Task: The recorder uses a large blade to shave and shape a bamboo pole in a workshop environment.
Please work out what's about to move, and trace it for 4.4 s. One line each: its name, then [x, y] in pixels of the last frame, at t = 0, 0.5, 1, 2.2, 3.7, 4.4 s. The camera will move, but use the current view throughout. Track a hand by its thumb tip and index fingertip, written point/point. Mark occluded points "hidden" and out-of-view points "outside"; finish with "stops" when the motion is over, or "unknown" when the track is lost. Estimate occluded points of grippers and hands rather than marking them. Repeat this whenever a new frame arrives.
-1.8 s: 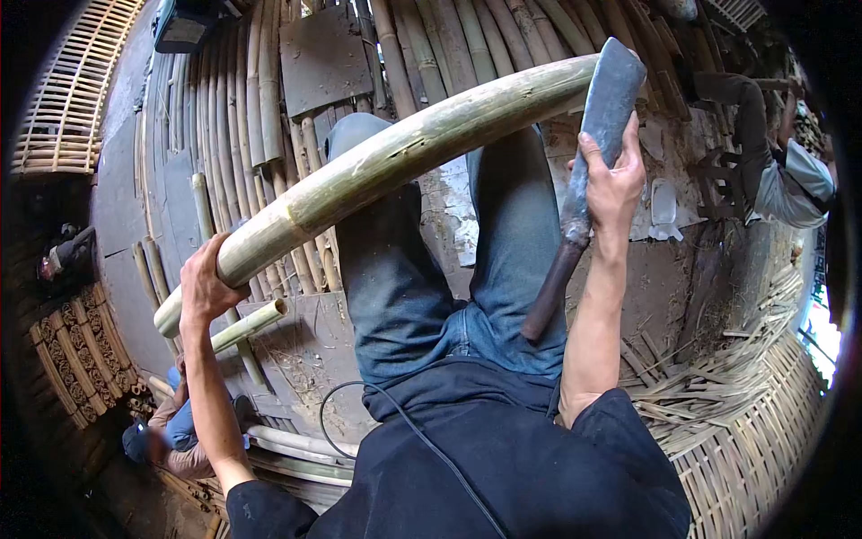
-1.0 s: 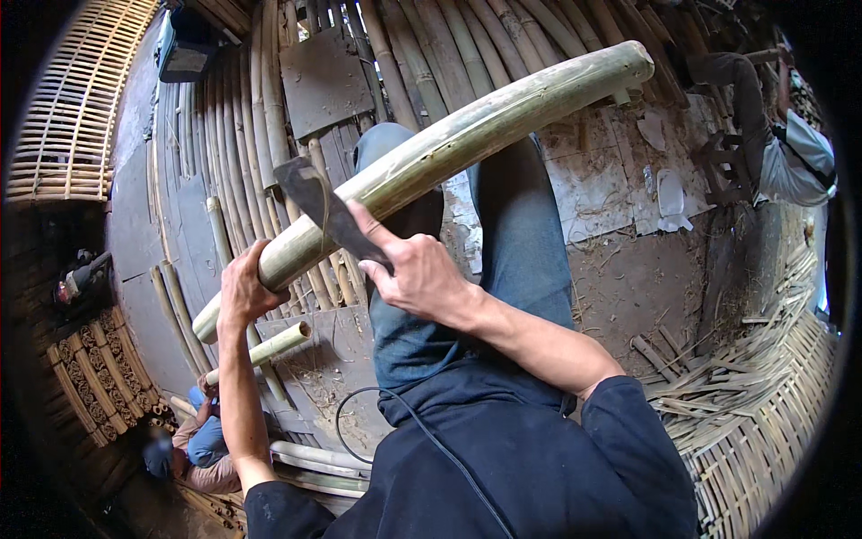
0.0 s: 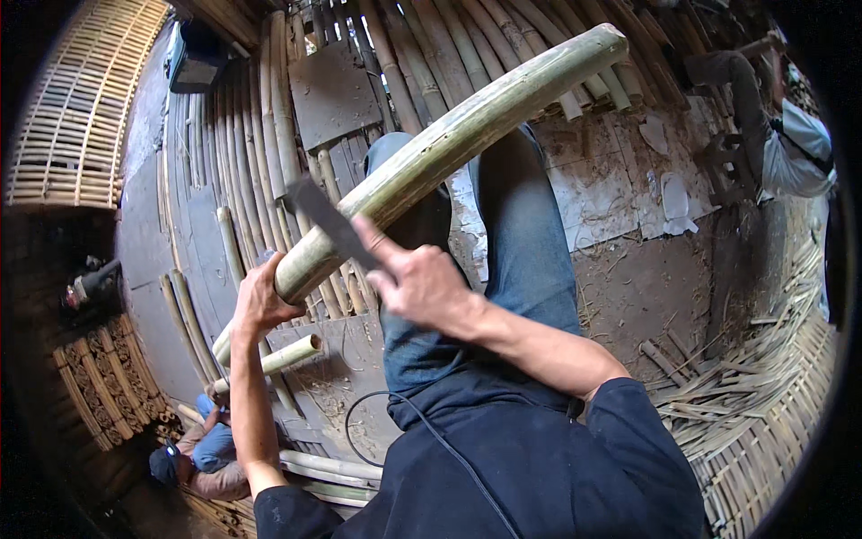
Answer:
large machete with dark handle: [357, 247] [558, 156] [399, 211] [505, 162] [546, 160] [538, 220]
green bamboo pole: [411, 172] [379, 187] [386, 191] [395, 186] [384, 165] [389, 183]
left hand: [302, 307]/[290, 262] [244, 329]/[217, 299] [252, 316]/[239, 278] [265, 331]/[243, 303] [227, 305]/[217, 268] [236, 341]/[224, 306]
right hand: [376, 277]/[363, 211] [542, 138]/[573, 89] [408, 244]/[410, 168] [483, 146]/[505, 87] [533, 165]/[559, 110] [517, 224]/[536, 175]

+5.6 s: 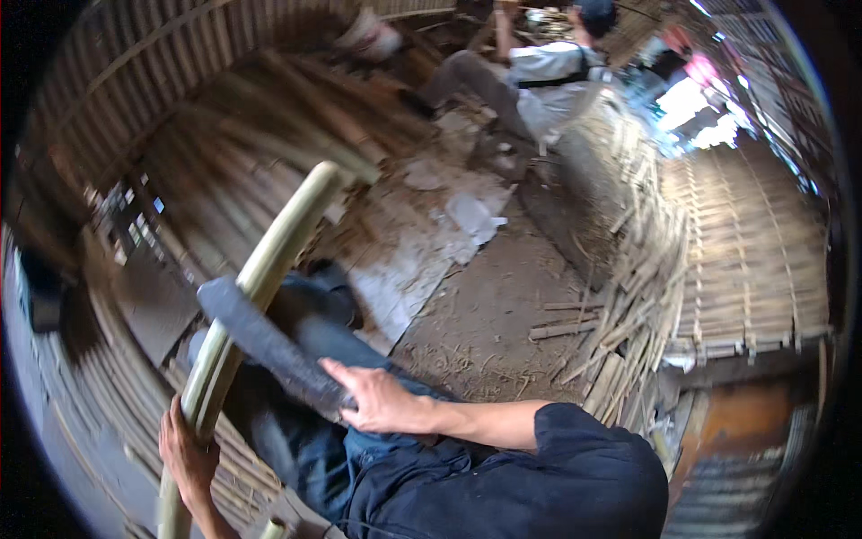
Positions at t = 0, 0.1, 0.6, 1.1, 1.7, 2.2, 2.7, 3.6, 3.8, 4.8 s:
large machete with dark handle: [296, 367] [297, 363] [307, 323] [260, 384] [270, 371] [270, 368] [331, 273] [243, 422] [271, 362] [416, 284]
green bamboo pole: [236, 317] [242, 308] [241, 297] [237, 306] [243, 317] [252, 368] [245, 361] [266, 362] [245, 358] [225, 236]
left hand: [202, 440]/[173, 396] [202, 435]/[175, 391] [200, 462]/[168, 432] [194, 488]/[157, 454] [192, 487]/[156, 454] [203, 476]/[174, 439] [198, 475]/[167, 435] [201, 465]/[182, 451] [211, 471]/[180, 453] [230, 200]/[219, 211]
right hand: [346, 406]/[329, 357] [346, 407]/[330, 354] [340, 368]/[334, 315] [300, 404]/[288, 357] [305, 396]/[301, 351] [272, 384]/[282, 370] [321, 287]/[330, 230] [276, 431]/[242, 379] [296, 391]/[270, 339] [404, 304]/[420, 262]

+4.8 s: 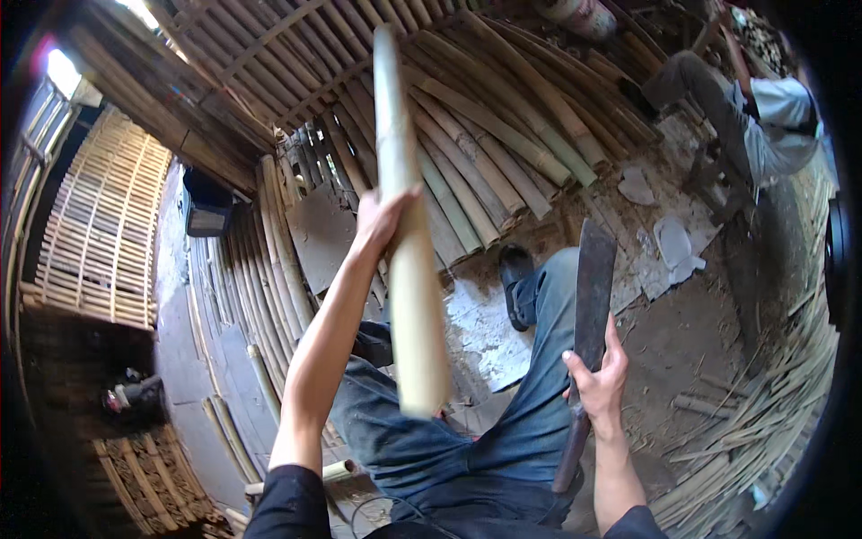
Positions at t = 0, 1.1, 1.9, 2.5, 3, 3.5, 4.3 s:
large machete with dark handle: [590, 337] [592, 282] [457, 375] [470, 407] [507, 394] [530, 392] [471, 388]
tan dry bamboo pole: [280, 243] [280, 243] [280, 243] [280, 243] [280, 243] [280, 243] [163, 261]
left hand: [414, 189]/[401, 193] [451, 306]/[449, 297] [483, 449]/[497, 437] [462, 415]/[492, 430] [274, 339]/[287, 330] [309, 322]/[322, 327] [117, 285]/[107, 295]
right hand: [569, 356]/[603, 311] [580, 292]/[589, 257] [460, 406]/[468, 355] [460, 402]/[462, 369] [503, 403]/[513, 374] [531, 404]/[544, 377] [479, 413]/[481, 378]

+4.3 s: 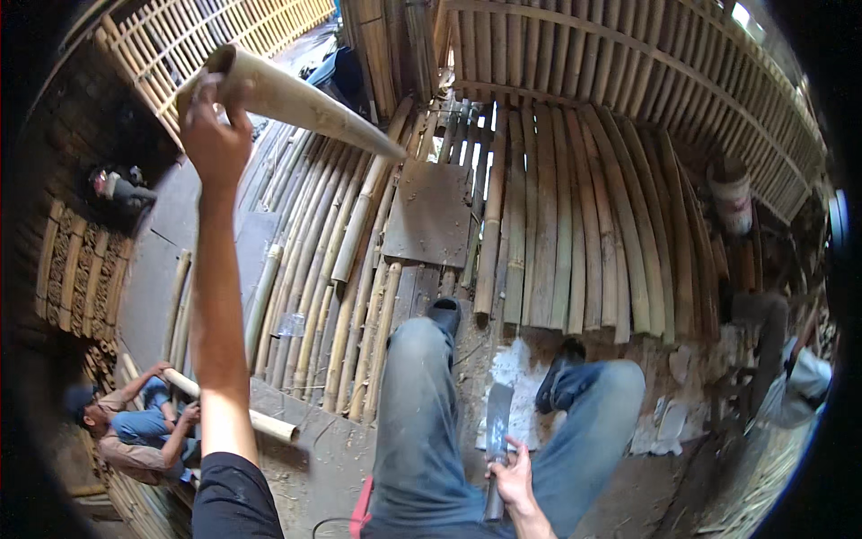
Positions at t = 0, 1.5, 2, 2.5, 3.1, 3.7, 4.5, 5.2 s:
large machete with dark handle: [497, 442] outside [668, 464] [578, 450] [553, 423] [507, 414] [600, 419] [624, 429]
tan dry bamboo pole: [310, 108] [440, 400] [442, 388] [450, 366] [462, 375] [474, 374] stops
left hand: [250, 81]/[223, 80] [623, 435]/[654, 381] [529, 441]/[577, 380] [524, 419]/[561, 363] [411, 407]/[428, 361] [418, 406]/[434, 362] [424, 403]/[436, 359] [425, 405]/[437, 360]
right hand: [491, 466]/[509, 438] outside outside/[685, 508] [560, 472]/[617, 444] [550, 429]/[599, 389] [495, 436]/[543, 391] [609, 389]/[649, 373] [643, 379]/[689, 367]

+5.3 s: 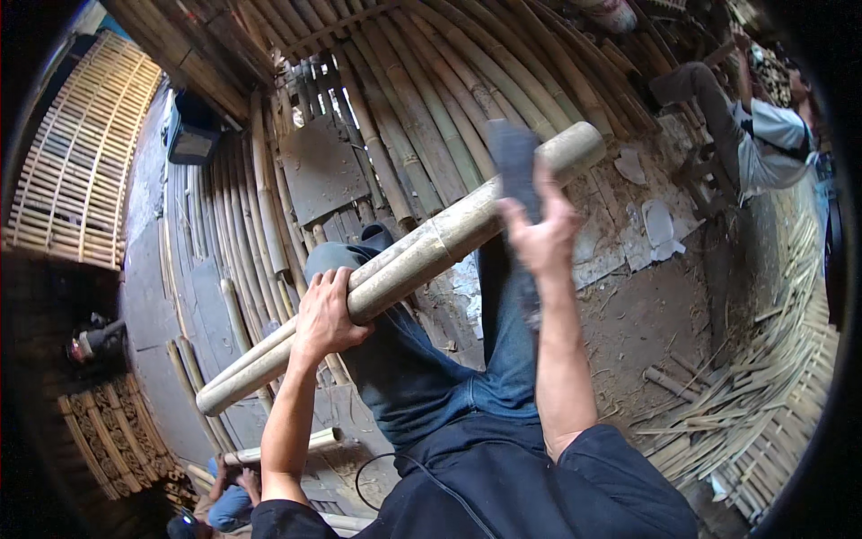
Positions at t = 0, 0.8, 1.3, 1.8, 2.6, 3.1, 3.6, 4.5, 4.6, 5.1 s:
large machete with dark handle: [523, 222] [463, 233] [474, 242] [480, 240] [489, 276] [494, 277] [499, 279] [471, 274] [455, 256] [470, 118]
tan dry bamboo pole: [401, 267] [412, 267] [400, 267] [400, 265] [408, 252] [390, 267] [310, 260] [267, 242] [260, 225] [237, 219]
left hand: [364, 324]/[347, 279] [376, 336]/[360, 278] [352, 329]/[360, 280] [345, 327]/[359, 289] [358, 321]/[340, 264] [240, 402]/[245, 384] [146, 386]/[158, 356] [198, 216]/[174, 238] [212, 189]/[186, 208] [198, 182]/[171, 202]
right hand: [501, 204]/[536, 157] [451, 234]/[478, 177] [458, 228]/[487, 173] [469, 225]/[496, 179] [473, 261]/[498, 214] [503, 366]/[522, 306] [505, 337]/[503, 276] [472, 315]/[482, 264] [466, 293]/[470, 256] [423, 175]/[432, 180]

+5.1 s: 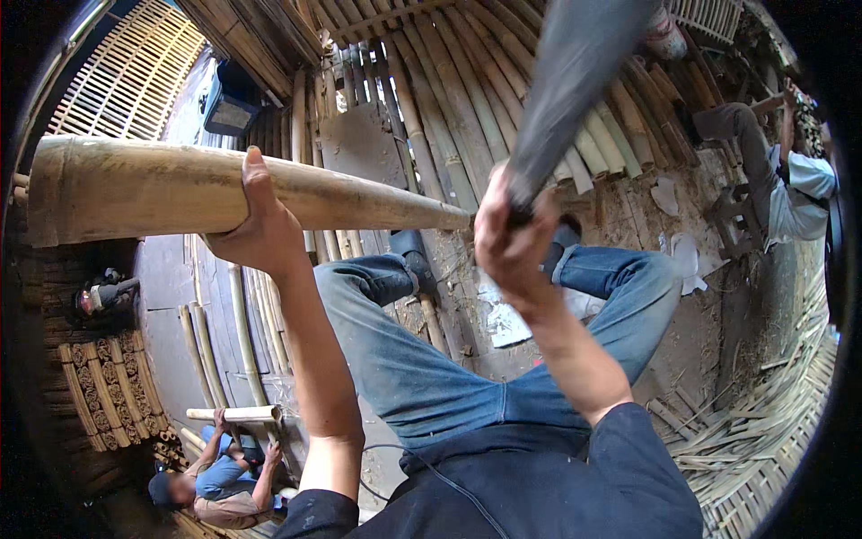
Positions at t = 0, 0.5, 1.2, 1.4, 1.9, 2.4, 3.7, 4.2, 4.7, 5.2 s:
large machete with dark handle: [545, 135] [482, 177] [490, 184] [465, 160] [460, 171] [420, 211] [506, 259] [546, 212] [575, 290] [543, 262]
tan dry bamboo pole: [290, 195] [320, 184] [301, 210] [302, 204] [292, 227] [288, 245] [277, 273] [287, 257] [462, 300] [469, 307]
left hand: [253, 150]/[218, 166] [303, 150]/[257, 158] [273, 179]/[229, 192] [274, 172]/[234, 183] [259, 198]/[222, 212] [255, 226]/[222, 235] [240, 261]/[229, 262] [132, 345]/[146, 315] [253, 349]/[280, 336] [407, 353]/[373, 298]
right hand: [490, 183]/[496, 190] [486, 230]/[493, 237] [488, 226]/[494, 237] [460, 209]/[463, 210] [460, 216]/[463, 228] [437, 254]/[444, 257] [506, 267]/[507, 282] [535, 259]/[534, 270] [571, 355]/[565, 371] [544, 309]/[550, 318]

